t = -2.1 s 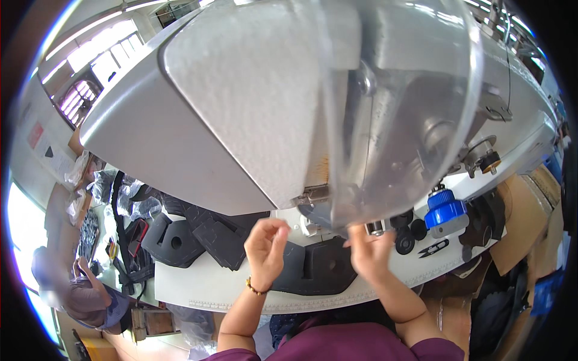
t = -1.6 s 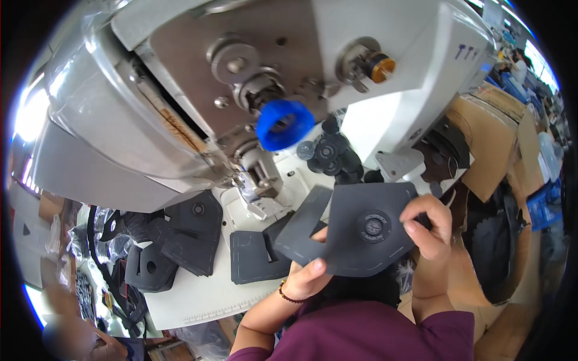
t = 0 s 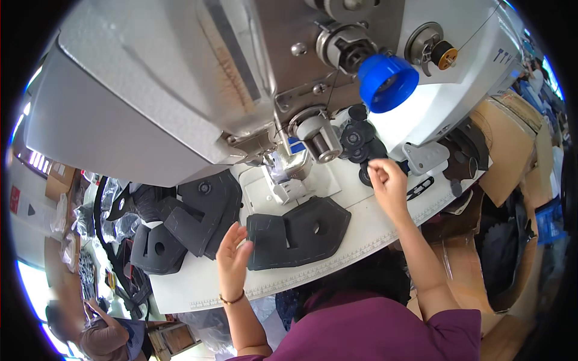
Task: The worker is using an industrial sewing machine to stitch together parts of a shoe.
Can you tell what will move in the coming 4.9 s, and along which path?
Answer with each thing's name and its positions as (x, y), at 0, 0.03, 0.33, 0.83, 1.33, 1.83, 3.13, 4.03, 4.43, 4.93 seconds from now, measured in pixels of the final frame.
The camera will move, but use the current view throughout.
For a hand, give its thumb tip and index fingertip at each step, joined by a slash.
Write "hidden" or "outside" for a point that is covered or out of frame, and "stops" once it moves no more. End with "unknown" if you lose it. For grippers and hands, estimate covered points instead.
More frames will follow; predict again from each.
black shoe panel with round hole: (300, 235) (300, 235) (300, 235) (300, 235) (297, 235) (278, 243) (268, 223) (275, 224) (272, 226) (269, 227)
round black dial base: (356, 139) (356, 139) (356, 139) (354, 146) (330, 229) (309, 214) (304, 225) (309, 229) (306, 231) (305, 231)
left hand: (240, 240)/(240, 226) (254, 243)/(244, 227) (293, 259)/(257, 232) (292, 259)/(259, 232) (266, 257)/(263, 235) (287, 271)/(292, 241) (309, 246)/(296, 220) (311, 247)/(297, 218) (310, 249)/(295, 220) (307, 249)/(292, 220)
right hand: (369, 171)/(372, 166) (370, 162)/(374, 157) (356, 145)/(366, 132) (362, 155)/(363, 142) (341, 225)/(341, 220) (321, 216)/(327, 218) (312, 224)/(312, 214) (317, 229)/(316, 216) stops

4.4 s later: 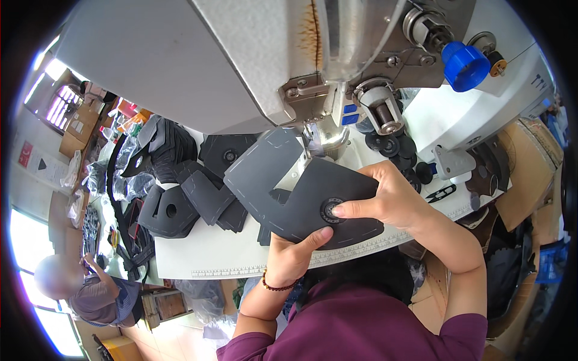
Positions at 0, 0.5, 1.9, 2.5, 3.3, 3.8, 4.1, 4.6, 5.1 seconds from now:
black shoe panel with round hole: (303, 198) (300, 198) (300, 200) (294, 173) (316, 168) (322, 167) (318, 166) (316, 166) (306, 160)
round black dial base: (332, 210) (331, 211) (328, 212) (314, 178) hidden hidden hidden hidden hidden
left hand: (331, 230)/(321, 198) (328, 230)/(318, 198) (327, 231)/(317, 201) (310, 196)/(303, 168) (315, 155)/(309, 136) (322, 153)/(313, 133) (315, 153)/(309, 135) (310, 190)/(313, 170) (327, 188)/(332, 175)
right hand: (340, 213)/(340, 202) (339, 212)/(339, 200) (338, 214)/(333, 196) (334, 186)/(329, 178) (339, 171)/(344, 158) (341, 156)/(348, 156) (341, 161)/(346, 154) (360, 140)/(371, 125) (351, 140)/(359, 129)

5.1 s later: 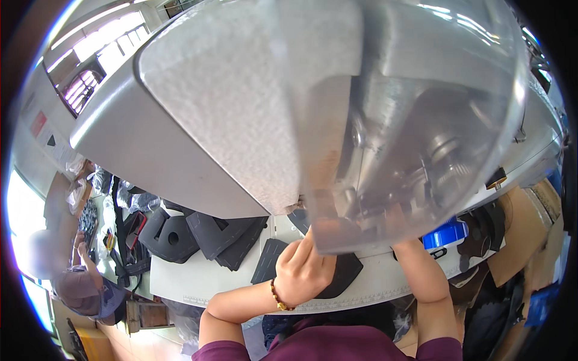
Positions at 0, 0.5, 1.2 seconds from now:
black shoe panel with round hole: (307, 222) (311, 220) (325, 223)
left hand: (322, 252)/(328, 242) (319, 241)/(322, 234) (308, 238)/(321, 226)
right hand: (350, 211)/(359, 200) (341, 206)/(347, 193) (338, 220)/(344, 213)

